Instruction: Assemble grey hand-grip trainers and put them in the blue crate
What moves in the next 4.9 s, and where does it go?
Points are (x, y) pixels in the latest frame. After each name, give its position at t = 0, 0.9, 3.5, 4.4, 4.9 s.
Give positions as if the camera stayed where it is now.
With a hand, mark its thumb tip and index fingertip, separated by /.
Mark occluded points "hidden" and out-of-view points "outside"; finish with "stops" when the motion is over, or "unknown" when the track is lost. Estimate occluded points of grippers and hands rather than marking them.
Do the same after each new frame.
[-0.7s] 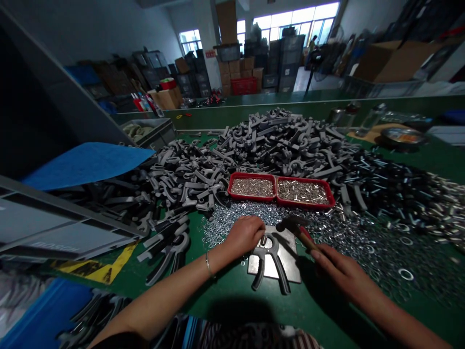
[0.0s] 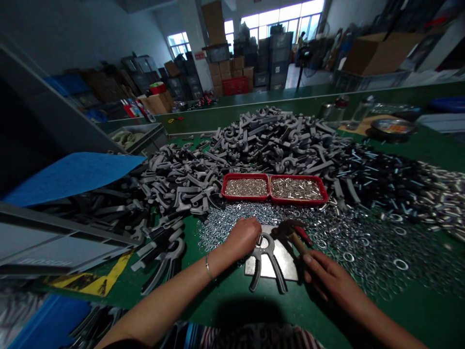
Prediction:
hammer with wooden handle: (297, 241) (281, 227) (301, 241) stops
grey hand-grip trainer: (267, 256) (268, 255) (164, 233) stops
left hand: (259, 231)/(257, 235) (250, 249)/(251, 251) unknown
right hand: (302, 256)/(304, 270) (287, 240)/(286, 245) unknown

